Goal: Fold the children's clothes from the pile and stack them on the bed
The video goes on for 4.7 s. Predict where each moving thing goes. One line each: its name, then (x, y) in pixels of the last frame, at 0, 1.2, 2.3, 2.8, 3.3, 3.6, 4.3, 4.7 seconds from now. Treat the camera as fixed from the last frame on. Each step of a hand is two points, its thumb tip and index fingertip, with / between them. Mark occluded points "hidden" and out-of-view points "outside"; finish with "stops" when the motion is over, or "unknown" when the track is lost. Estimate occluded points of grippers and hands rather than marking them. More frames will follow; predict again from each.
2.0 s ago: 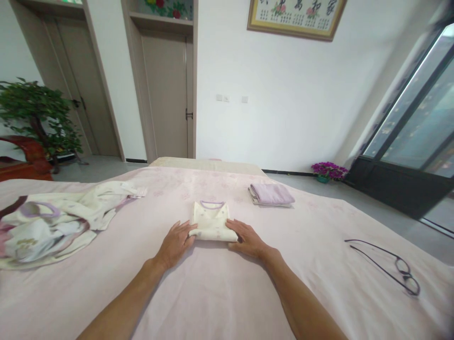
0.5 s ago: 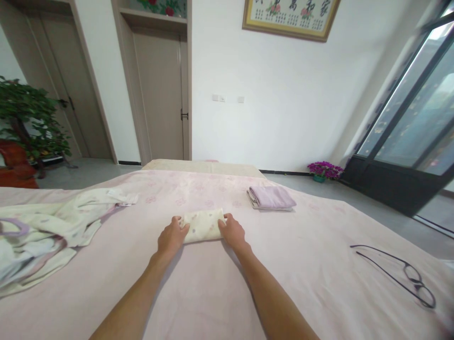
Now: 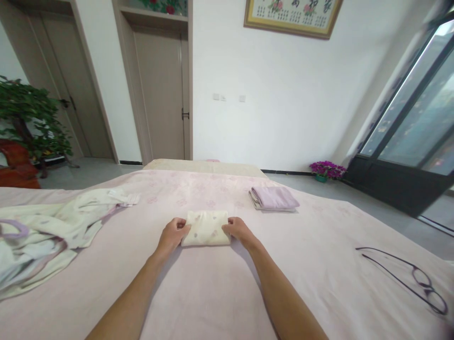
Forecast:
cream patterned children's shirt with purple collar: (206, 229) (201, 235) (270, 184) (275, 187) (280, 191) (274, 191) (279, 193) (279, 193)
left hand: (190, 225)/(187, 224) (186, 238)/(190, 235) (184, 223)/(188, 227) (188, 226)/(190, 229) (189, 226)/(190, 229) (191, 226)/(191, 231) (188, 226)/(190, 232) (184, 226)/(189, 228)
right hand: (224, 227)/(222, 228) (210, 244)/(206, 232) (280, 182)/(279, 181) unknown

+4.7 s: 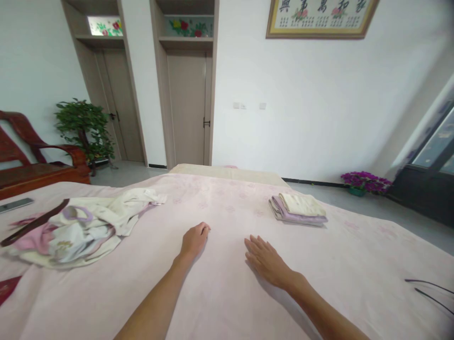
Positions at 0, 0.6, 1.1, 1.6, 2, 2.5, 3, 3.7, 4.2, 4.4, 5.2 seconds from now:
cream patterned children's shirt with purple collar: (117, 208) (109, 212) (114, 215) (191, 240) (204, 254) (196, 253) (192, 250) (187, 253) (206, 248) (206, 244) (212, 244)
left hand: (206, 229)/(210, 231) (119, 217)/(130, 209) (112, 212)/(108, 211) (198, 214)/(202, 211) (199, 249)/(201, 244) (225, 277)/(230, 266) (219, 257)/(218, 260) (225, 260)/(227, 260) (221, 287)/(223, 281) (212, 272)/(219, 257) (205, 254)/(204, 240)
right hand: (249, 256)/(246, 242) (247, 261)/(245, 246) (250, 261)/(247, 247) (256, 260)/(251, 247) (260, 258)/(254, 249) (253, 265)/(251, 266) (256, 260)/(251, 257) (233, 285)/(231, 258) (270, 247)/(267, 256) (272, 247)/(268, 254) (275, 245)/(271, 250)

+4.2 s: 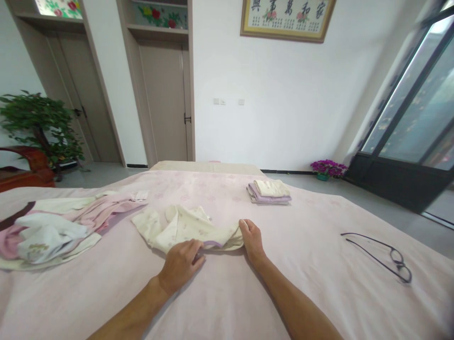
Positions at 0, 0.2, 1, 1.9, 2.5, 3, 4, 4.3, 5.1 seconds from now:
cream patterned children's shirt with purple collar: (188, 230) (188, 228) (194, 227) (194, 234) (184, 241) (188, 244) (193, 245) (193, 243) (201, 241)
left hand: (201, 257)/(202, 252) (193, 247)/(199, 235) (187, 235)/(185, 224) (210, 260)/(214, 260) (209, 246)/(205, 227) (200, 230)/(200, 232) (179, 229)/(183, 225) (175, 221)/(176, 220) (179, 228)/(180, 227)
right hand: (241, 221)/(240, 229) (242, 220)/(240, 227) (245, 219)/(243, 225) (245, 213)/(243, 219) (222, 226)/(222, 233) (217, 248)/(216, 244) (217, 237)/(215, 238) (226, 246)/(219, 242) (237, 241)/(233, 220)

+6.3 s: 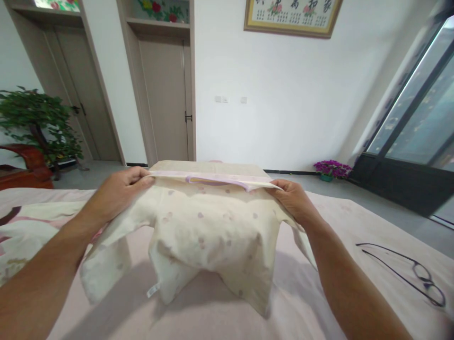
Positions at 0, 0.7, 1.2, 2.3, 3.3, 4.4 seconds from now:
cream patterned children's shirt with purple collar: (211, 232) (212, 244) (211, 243) (210, 246) (211, 243) (213, 242)
left hand: (154, 180)/(152, 185) (184, 202)/(186, 201) (188, 213)/(188, 208) (190, 246)/(193, 237) (215, 263)/(215, 243) (215, 264)/(217, 245)
right hand: (265, 188)/(265, 193) (240, 202)/(241, 201) (237, 209)/(238, 202) (233, 253)/(229, 237) (292, 215)/(291, 212) (284, 229)/(278, 229)

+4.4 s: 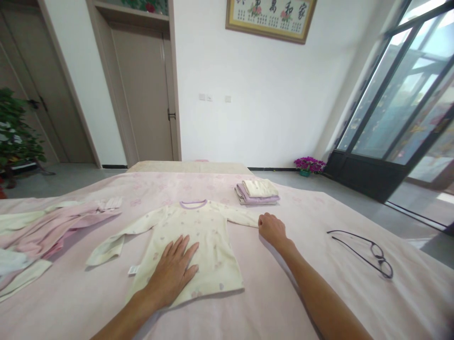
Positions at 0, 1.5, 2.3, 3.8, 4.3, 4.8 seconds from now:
right hand: (264, 224)/(259, 224) (248, 219)/(254, 212) (249, 219)/(253, 212) (236, 243)/(233, 234) (266, 228)/(268, 225) (263, 217)/(262, 213)

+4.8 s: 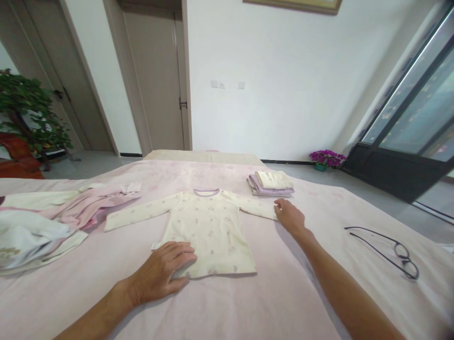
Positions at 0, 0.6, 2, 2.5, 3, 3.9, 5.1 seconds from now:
left hand: (184, 275)/(197, 260) (169, 261)/(191, 257) (191, 258)/(199, 236) (192, 251)/(197, 234) (200, 214)/(199, 202) (198, 203)/(196, 194) (198, 203)/(196, 194)
right hand: (278, 208)/(276, 204) (243, 254)/(239, 233) (210, 247)/(209, 228) (222, 217)/(226, 205) (222, 218)/(225, 206) (213, 209)/(220, 198) (222, 198)/(225, 191)

